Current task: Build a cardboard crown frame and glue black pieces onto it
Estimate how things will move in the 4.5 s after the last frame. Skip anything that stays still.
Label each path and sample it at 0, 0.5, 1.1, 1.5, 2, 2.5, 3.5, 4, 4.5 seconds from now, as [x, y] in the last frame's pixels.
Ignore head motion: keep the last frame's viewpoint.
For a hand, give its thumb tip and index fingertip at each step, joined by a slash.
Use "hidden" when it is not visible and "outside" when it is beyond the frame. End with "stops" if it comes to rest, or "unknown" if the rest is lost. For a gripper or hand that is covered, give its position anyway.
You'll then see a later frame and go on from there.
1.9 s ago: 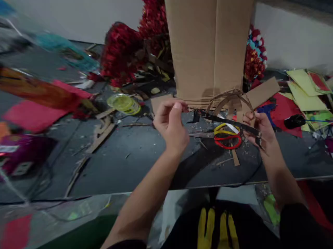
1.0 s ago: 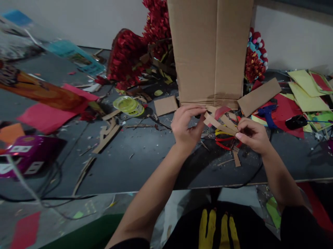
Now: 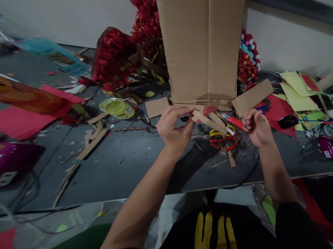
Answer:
cardboard strip crown frame: [210, 120] [208, 119] [207, 117] [207, 117] [204, 117] [204, 118] [190, 118] [212, 126] [217, 134]
left hand: [195, 113]/[193, 111] [194, 113]/[190, 110] [194, 114]/[188, 110] [192, 113]/[188, 109] [187, 108]/[184, 107] [188, 109]/[185, 108] [183, 106]/[177, 106] [201, 113]/[194, 114] [209, 126]/[202, 124]
right hand: [258, 111]/[249, 120] [245, 114]/[243, 121] [238, 119]/[233, 123] [235, 122]/[232, 124] [241, 119]/[238, 127] [229, 132]/[231, 130] [269, 103]/[258, 115] [226, 136]/[224, 132] [230, 134]/[227, 133]

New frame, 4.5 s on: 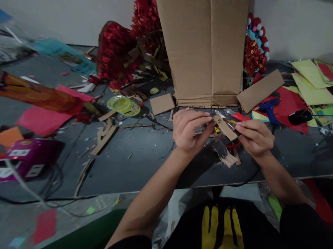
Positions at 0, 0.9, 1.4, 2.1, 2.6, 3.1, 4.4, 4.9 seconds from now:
cardboard strip crown frame: [221, 131] [220, 137] [220, 138] [218, 138] [218, 138] [219, 141] [225, 144] [225, 145]
left hand: [213, 123]/[205, 121] [213, 128]/[207, 127] [214, 129]/[205, 127] [213, 128]/[211, 128] [213, 128]/[209, 128] [217, 131]/[214, 129] [223, 138]/[219, 136] [223, 139]/[214, 135]
right hand: [235, 131]/[231, 130] [232, 136]/[226, 137] [231, 138]/[225, 140] [231, 137]/[225, 138] [230, 138]/[225, 138] [235, 133]/[232, 130] [231, 135]/[225, 134] [230, 148]/[224, 143]

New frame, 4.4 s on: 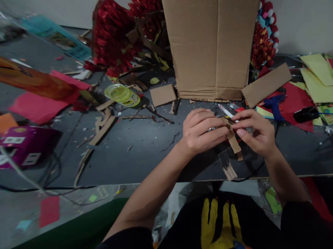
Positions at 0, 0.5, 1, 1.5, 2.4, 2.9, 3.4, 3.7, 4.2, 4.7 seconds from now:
cardboard strip crown frame: [229, 139] [230, 140] [228, 139] [230, 139] [231, 139] [234, 141] stops
right hand: [237, 130]/[230, 128] [234, 143]/[228, 138] [238, 139]/[241, 140] [247, 128]/[240, 130] [237, 134]/[234, 135] [239, 132]/[232, 134] [238, 133]/[230, 134] [241, 132]/[235, 133] [242, 132]/[235, 134] [245, 133]/[235, 135]

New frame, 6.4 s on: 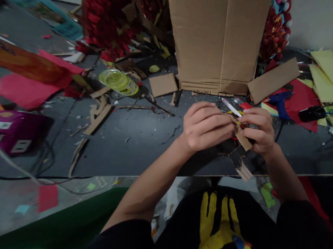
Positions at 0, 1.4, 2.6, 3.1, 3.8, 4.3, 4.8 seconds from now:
left hand: [233, 132]/[232, 130] [235, 133]/[233, 133] [235, 132]/[236, 130] [234, 133]/[237, 134] [234, 133]/[232, 130] [235, 133]/[235, 133] [233, 131]/[233, 129]
right hand: [240, 136]/[235, 135] [238, 133]/[235, 135] [241, 133]/[239, 133] [242, 132]/[242, 138] [242, 132]/[239, 136] [244, 133]/[241, 134] [246, 132]/[240, 130]

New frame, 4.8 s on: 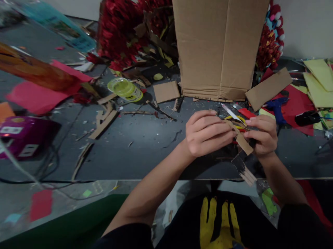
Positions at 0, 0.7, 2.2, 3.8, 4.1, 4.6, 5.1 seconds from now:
cardboard strip crown frame: [241, 143] [241, 144] [226, 150] [232, 129] [240, 115] [238, 113] [237, 105]
left hand: [232, 135]/[232, 133] [232, 137]/[234, 137] [228, 147]/[228, 141] [227, 138]/[231, 137] [214, 119]/[216, 111] [219, 110]/[217, 105] [215, 108]/[216, 103]
right hand: [244, 136]/[238, 134] [245, 136]/[240, 138] [241, 146]/[236, 146] [244, 138]/[234, 123] [260, 118]/[254, 108] [256, 110]/[251, 103] [254, 111]/[255, 108]

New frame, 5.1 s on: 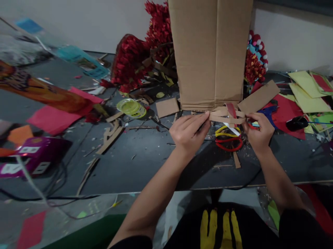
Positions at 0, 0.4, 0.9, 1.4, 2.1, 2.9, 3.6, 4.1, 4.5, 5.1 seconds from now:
cardboard strip crown frame: [228, 116] [238, 120] [239, 128] [239, 128] [228, 108] [230, 110] [228, 115] [228, 114] [221, 110] [214, 121]
left hand: [208, 120]/[209, 115] [217, 127]/[215, 122] [229, 145]/[226, 147] [231, 147]/[232, 150] [222, 132]/[224, 131] [221, 133]/[224, 134] [224, 133]/[226, 124] [213, 122]/[215, 114] [204, 115]/[206, 111] [205, 118]/[201, 111]
right hand: [244, 120]/[244, 117] [257, 120]/[257, 118] [253, 120]/[254, 118] [252, 118]/[250, 114] [242, 126]/[243, 126] [252, 116]/[241, 119] [247, 117]/[241, 120] [244, 120]/[240, 124] [266, 117]/[258, 115] [237, 135]/[237, 134]

